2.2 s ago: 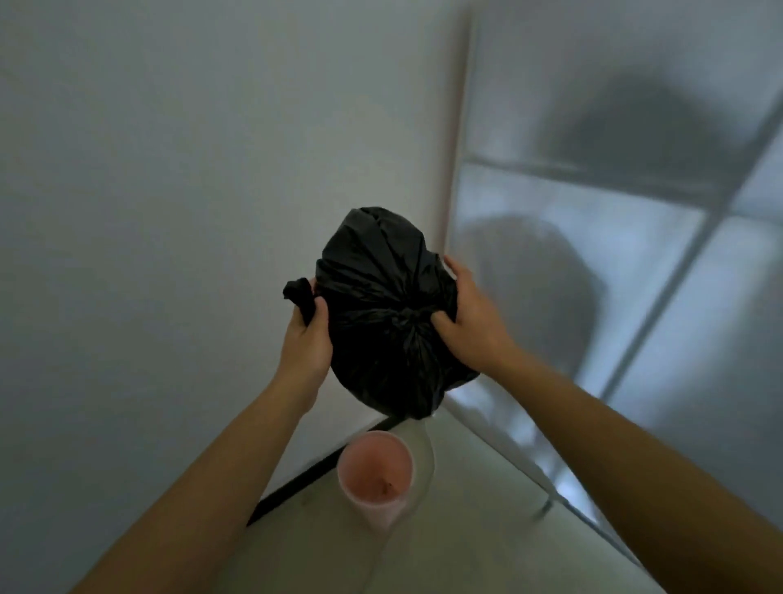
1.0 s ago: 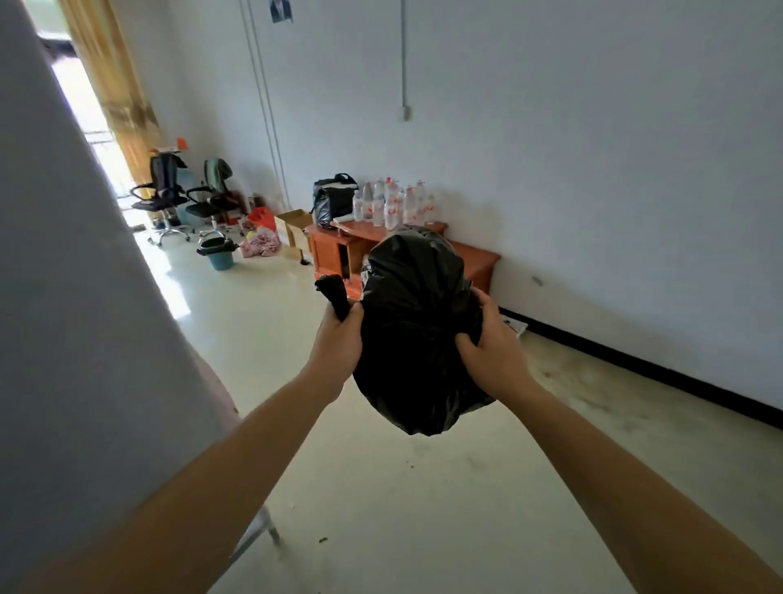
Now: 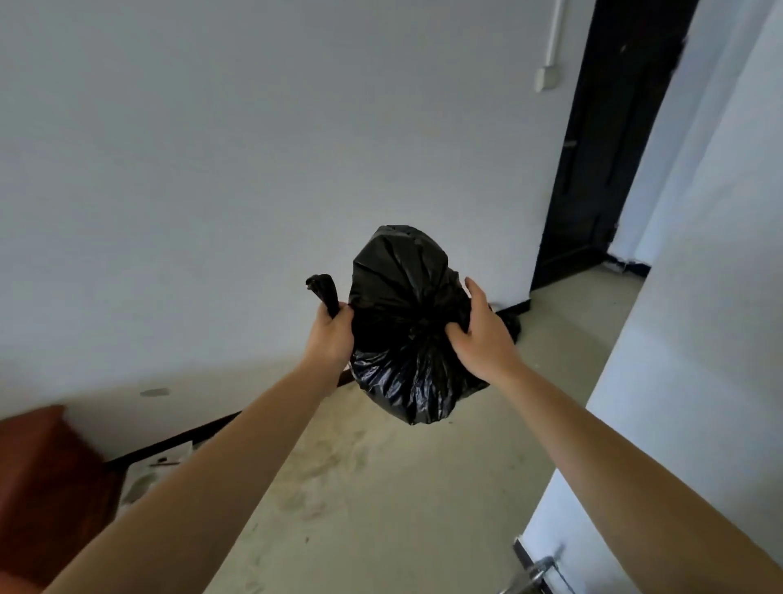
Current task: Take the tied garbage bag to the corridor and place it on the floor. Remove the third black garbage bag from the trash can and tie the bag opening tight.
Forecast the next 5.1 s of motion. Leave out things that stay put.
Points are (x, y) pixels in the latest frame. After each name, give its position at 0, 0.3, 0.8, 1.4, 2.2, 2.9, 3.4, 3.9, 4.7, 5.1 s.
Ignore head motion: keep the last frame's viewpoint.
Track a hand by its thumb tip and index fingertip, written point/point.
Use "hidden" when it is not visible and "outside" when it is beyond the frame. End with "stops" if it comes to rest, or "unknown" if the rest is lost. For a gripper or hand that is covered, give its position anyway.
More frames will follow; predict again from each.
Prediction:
tied black garbage bag: (407, 326) (417, 254) (459, 185) (517, 210) (476, 335) (497, 306) (497, 306) hidden hidden hidden
left hand: (347, 308)/(353, 316) (376, 247)/(379, 255) (438, 183)/(446, 182) (504, 206)/(506, 210) (467, 330)/(467, 334) (486, 301)/(482, 303) (558, 168)/(559, 158) (593, 27)/outside (564, 96)/(609, 45) (283, 262)/(298, 223)
right hand: (450, 324)/(466, 277) (450, 259)/(462, 226) (483, 197)/(495, 177) (531, 226)/(533, 221) (486, 341)/(487, 342) (506, 312)/(515, 312) (586, 178)/(600, 169) (633, 28)/outside (527, 120)/(544, 61) (126, 309)/(4, 279)

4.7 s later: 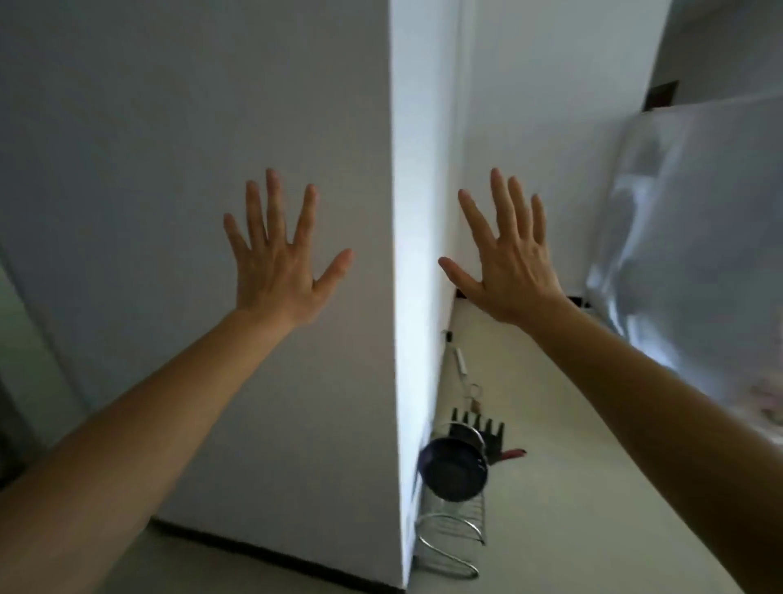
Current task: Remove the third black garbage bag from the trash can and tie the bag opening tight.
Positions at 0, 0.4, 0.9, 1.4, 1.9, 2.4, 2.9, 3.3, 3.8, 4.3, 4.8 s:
left hand: (346, 250)/(309, 191) (752, 298)/(725, 244) outside outside outside outside outside unknown
right hand: (445, 257)/(467, 193) outside outside outside outside outside unknown

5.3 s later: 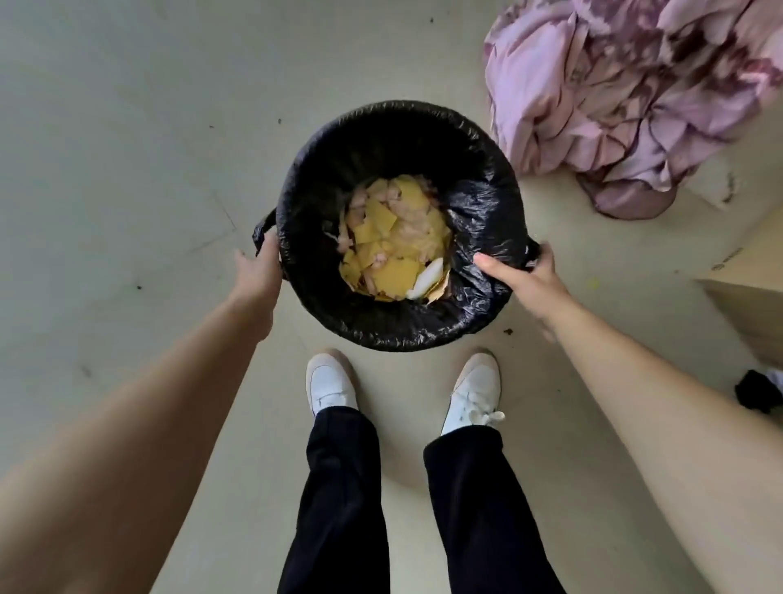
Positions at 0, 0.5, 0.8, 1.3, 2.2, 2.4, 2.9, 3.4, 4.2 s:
black garbage bag with food scraps: (401, 228) (401, 216) (419, 206) (474, 245) hidden hidden outside outside (83, 317)
left hand: (284, 230)/(256, 251) (353, 196)/(356, 202) (487, 181)/(474, 209) (83, 128)/(159, 206) unknown
right hand: (473, 259)/(524, 245) (490, 245)/(493, 248) (482, 240)/(522, 253) outside unknown

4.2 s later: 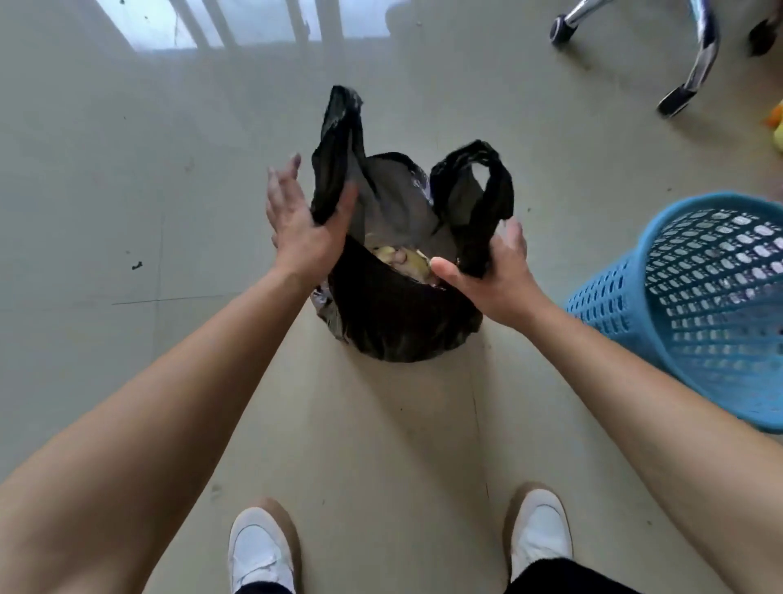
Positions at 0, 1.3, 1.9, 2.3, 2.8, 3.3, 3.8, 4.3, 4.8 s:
black garbage bag with food scraps: (399, 269) (416, 276) (418, 268) (418, 283) (417, 275) (399, 272) (397, 269) (406, 268) (407, 263)
left hand: (352, 184)/(299, 162) (374, 130)/(370, 159) (407, 205)/(382, 201) (407, 171)/(404, 198) (397, 163)/(403, 174) (386, 184)/(383, 171) (379, 177)/(381, 169) (393, 184)/(393, 173) (385, 174)/(389, 161)
right hand: (430, 262)/(449, 223) (408, 191)/(419, 191) (439, 190)/(433, 200) (412, 229)/(422, 220) (444, 177)/(437, 168) (419, 213)/(409, 174) (421, 198)/(421, 201) (419, 190)/(427, 180) (440, 163)/(429, 154)

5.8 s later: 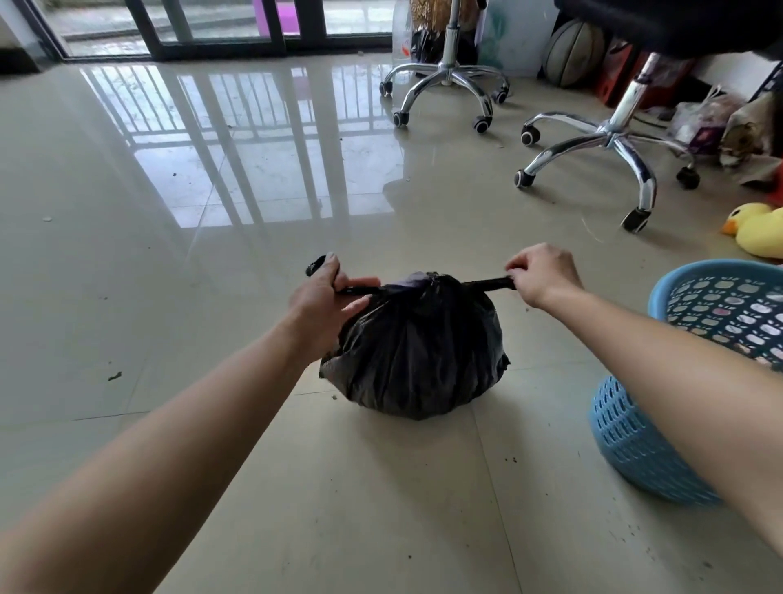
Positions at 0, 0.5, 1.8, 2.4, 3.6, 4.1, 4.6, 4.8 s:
black garbage bag with food scraps: (416, 347) (438, 342) (416, 343) (403, 395) (408, 405) (421, 390) (420, 402) (417, 401)
left hand: (334, 256)/(340, 284) (394, 287)/(388, 304) (343, 321)/(359, 340) (358, 338)/(364, 337) (371, 362)/(374, 369) (352, 285)/(371, 294) (391, 299)/(389, 302) (344, 288)/(359, 299)
right hand: (510, 274)/(504, 270) (494, 217)/(522, 249) (476, 263)/(476, 270) (417, 337)/(412, 316) (426, 362)/(426, 347) (451, 287)/(436, 292) (400, 327)/(406, 339) (397, 340)/(399, 328)

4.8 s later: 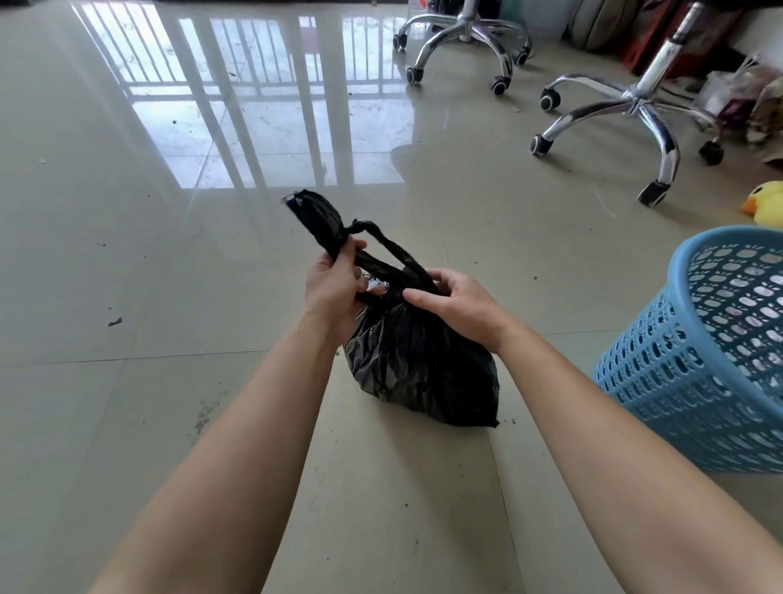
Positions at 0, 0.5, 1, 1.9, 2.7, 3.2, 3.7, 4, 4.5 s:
black garbage bag with food scraps: (422, 355) (416, 352) (416, 348) (423, 354) (421, 339) (421, 346) (406, 332) (397, 330) (398, 326)
left hand: (353, 236)/(368, 249) (346, 224)/(360, 254) (377, 272)/(388, 270) (414, 259)/(432, 282) (410, 268)/(404, 257) (383, 258)/(388, 273) (381, 269)/(379, 270) (389, 273)/(359, 274) (390, 289)/(358, 270)
right hand: (406, 293)/(407, 283) (403, 289)/(399, 295) (410, 280)/(402, 292) (417, 209)/(409, 223) (467, 220)/(462, 220) (410, 237)/(418, 230) (420, 264)/(415, 250) (411, 300)/(406, 287) (416, 289)/(397, 261)

